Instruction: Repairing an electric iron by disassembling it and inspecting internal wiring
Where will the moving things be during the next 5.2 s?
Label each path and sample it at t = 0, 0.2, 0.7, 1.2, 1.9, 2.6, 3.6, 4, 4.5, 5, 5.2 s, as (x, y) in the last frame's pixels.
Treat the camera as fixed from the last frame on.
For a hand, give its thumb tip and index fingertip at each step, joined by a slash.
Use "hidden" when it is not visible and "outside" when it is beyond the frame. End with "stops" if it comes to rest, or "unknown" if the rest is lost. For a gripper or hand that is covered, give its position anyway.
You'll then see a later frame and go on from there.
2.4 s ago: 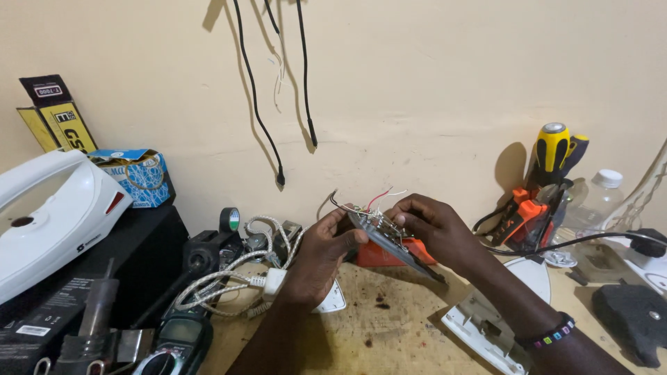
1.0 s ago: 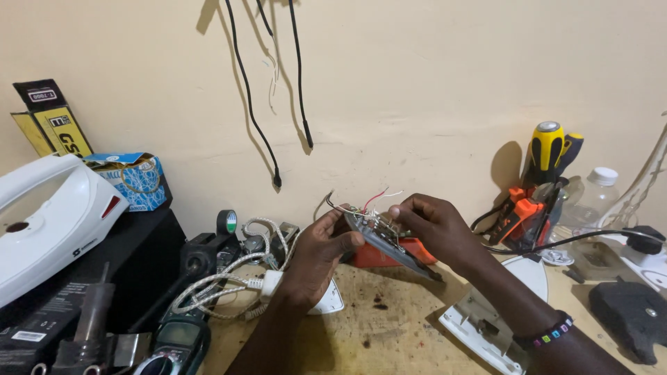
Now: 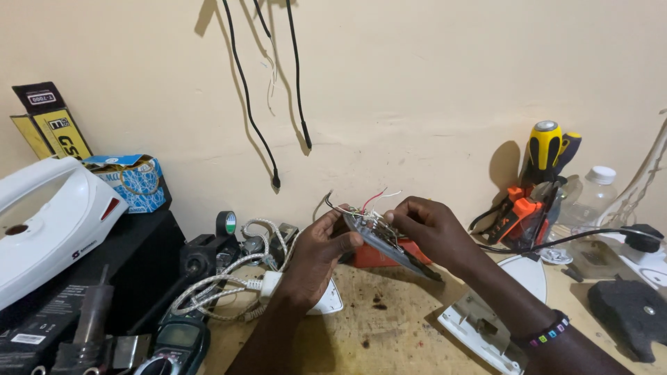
left hand: (368, 235)/(356, 207) (369, 237)/(357, 208) (369, 237)/(358, 209) (368, 235)/(356, 209) (370, 236)/(357, 207) (371, 237)/(359, 209) (369, 234)/(359, 209) (365, 234)/(358, 212) (365, 232)/(360, 213) (362, 235)/(357, 215) (359, 246)/(346, 218)
right hand: (389, 216)/(391, 227) (388, 216)/(390, 227) (389, 216)/(388, 224) (386, 216)/(385, 225) (390, 217)/(386, 223) (388, 218)/(386, 220) (390, 216)/(387, 219) (388, 219)/(385, 222) (379, 227)/(378, 218) (389, 216)/(380, 213) (388, 226)/(378, 223)

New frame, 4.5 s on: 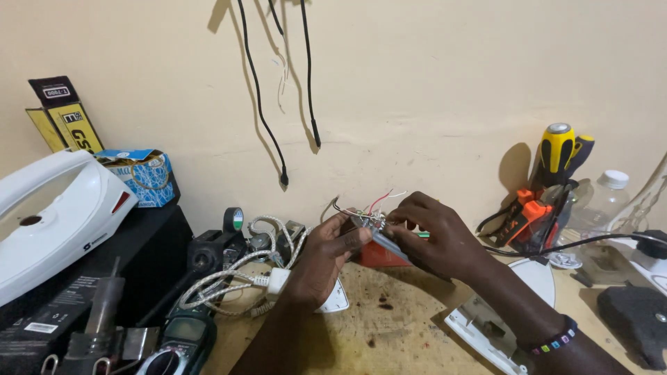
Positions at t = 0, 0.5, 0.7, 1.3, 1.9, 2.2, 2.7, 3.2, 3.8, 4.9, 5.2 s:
iron soleplate with wiring: (385, 240) (393, 245) (393, 251) (402, 281) (404, 280) (403, 279) (401, 280) (391, 282) (385, 276) (397, 252) (397, 254)
thin dark metal tool: hidden hidden hidden hidden hidden (566, 197) (420, 214) (401, 254) (403, 252) (404, 219) (405, 242)
left hand: (374, 232)/(369, 213) (371, 235)/(365, 215) (368, 246)/(354, 218) (375, 309)/(391, 257) (375, 321)/(371, 237) (376, 314)/(367, 251) (382, 317)/(362, 236) (382, 302)/(370, 236) (377, 249)/(375, 229) (389, 267)/(373, 246) (382, 268)/(377, 251)
right hand: (388, 227)/(387, 218) (398, 216)/(389, 213) (397, 226)/(387, 223) (409, 230)/(407, 231) (560, 199)/(563, 190) (567, 183)/(575, 180) (424, 220)/(416, 215) (406, 262)/(408, 257) (399, 266)/(401, 256) (420, 237)/(405, 214) (434, 248)/(416, 241)

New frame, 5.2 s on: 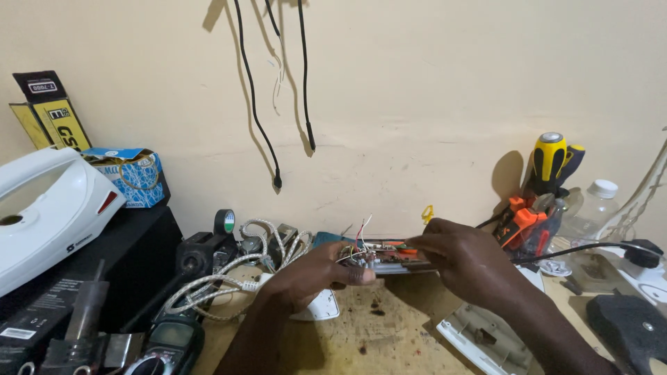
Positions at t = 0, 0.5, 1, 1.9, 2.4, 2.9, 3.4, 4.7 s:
left hand: (375, 274)/(371, 256) (373, 281)/(382, 261) (376, 275)/(365, 230) (372, 287)/(389, 257) (378, 287)/(377, 246) (376, 281)/(375, 244) (378, 278)/(377, 246) (376, 269)/(375, 242)
right hand: (428, 253)/(410, 246) (421, 280)/(401, 264) (415, 268)/(407, 261) (414, 271)/(406, 263) (410, 269)/(405, 263) (404, 269)/(394, 258) (401, 266)/(399, 258) (407, 266)/(414, 265)

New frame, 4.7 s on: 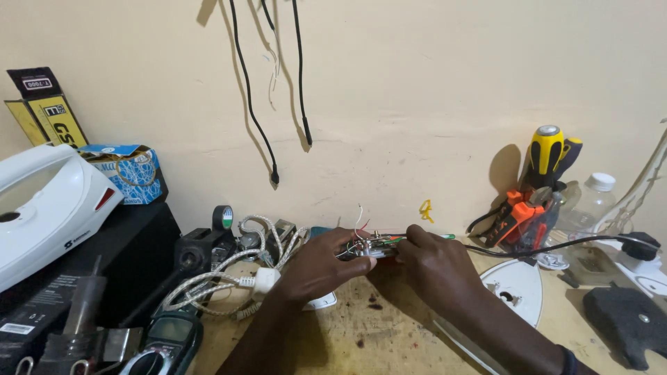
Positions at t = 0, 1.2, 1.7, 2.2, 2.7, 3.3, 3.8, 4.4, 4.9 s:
iron soleplate with wiring: (378, 249) (386, 251) (391, 253) (391, 261) (393, 258) (392, 260) (392, 259) (384, 252) (383, 251)
screwdriver with dark blue and yellow handle: (567, 157) (567, 157) (567, 157) (567, 157) (567, 157) (567, 157) (567, 157) (643, 136) (436, 237)
thin dark metal tool: (390, 242) (403, 230) (464, 245) (482, 235) (565, 147) (588, 171) hidden hidden hidden
left hand: (370, 261)/(369, 235) (376, 276)/(369, 242) (373, 280)/(373, 244) (372, 291)/(374, 251) (373, 294)/(375, 248) (373, 297)/(375, 251) (374, 296)/(375, 250) (372, 280)/(372, 244) (368, 273)/(366, 243)
right hand: (402, 259)/(409, 258) (425, 239)/(411, 230) (501, 255)/(484, 252) (508, 243)/(487, 237) (543, 189)/(538, 178) (556, 195)/(568, 195) (575, 156)/(593, 152) outside (454, 234)/(478, 214)

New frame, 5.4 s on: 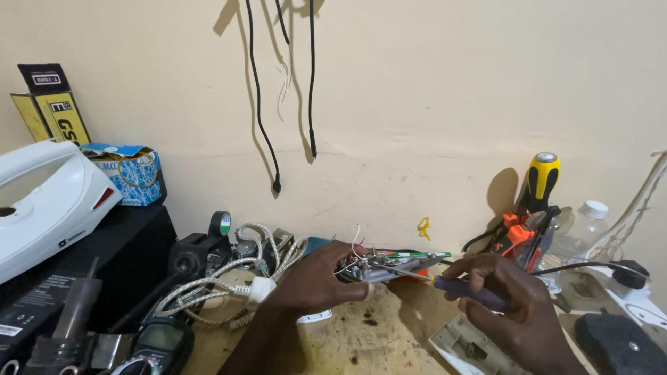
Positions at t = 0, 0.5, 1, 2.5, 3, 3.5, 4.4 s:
screwdriver with dark blue and yellow handle: (439, 282) (423, 274) (422, 275) (424, 272) stops
right hand: (460, 303)/(471, 288) (458, 293)/(415, 264) (450, 292)/(414, 270) (450, 287)/(419, 267) (448, 282)/(420, 263) (457, 283)/(422, 266) (461, 287)/(423, 267)

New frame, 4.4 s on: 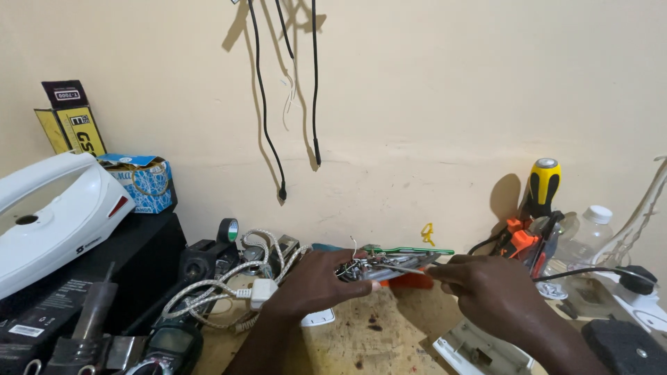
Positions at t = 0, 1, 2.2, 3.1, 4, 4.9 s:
iron soleplate with wiring: (386, 267) (387, 268) (388, 287) (392, 289) (371, 308) (357, 322)
screwdriver with dark blue and yellow handle: (430, 273) (430, 277) (440, 270) (429, 256) (420, 274) (377, 264)
left hand: (373, 285)/(366, 252) (374, 285)/(367, 252) (357, 320)/(369, 270) (350, 309)/(379, 252) (341, 280)/(357, 247) (348, 283)/(360, 281)
right hand: (464, 291)/(426, 271) (465, 290)/(429, 273) (467, 274)/(442, 265) (424, 271)/(421, 273) (399, 287)/(404, 294) (365, 276)/(370, 271)

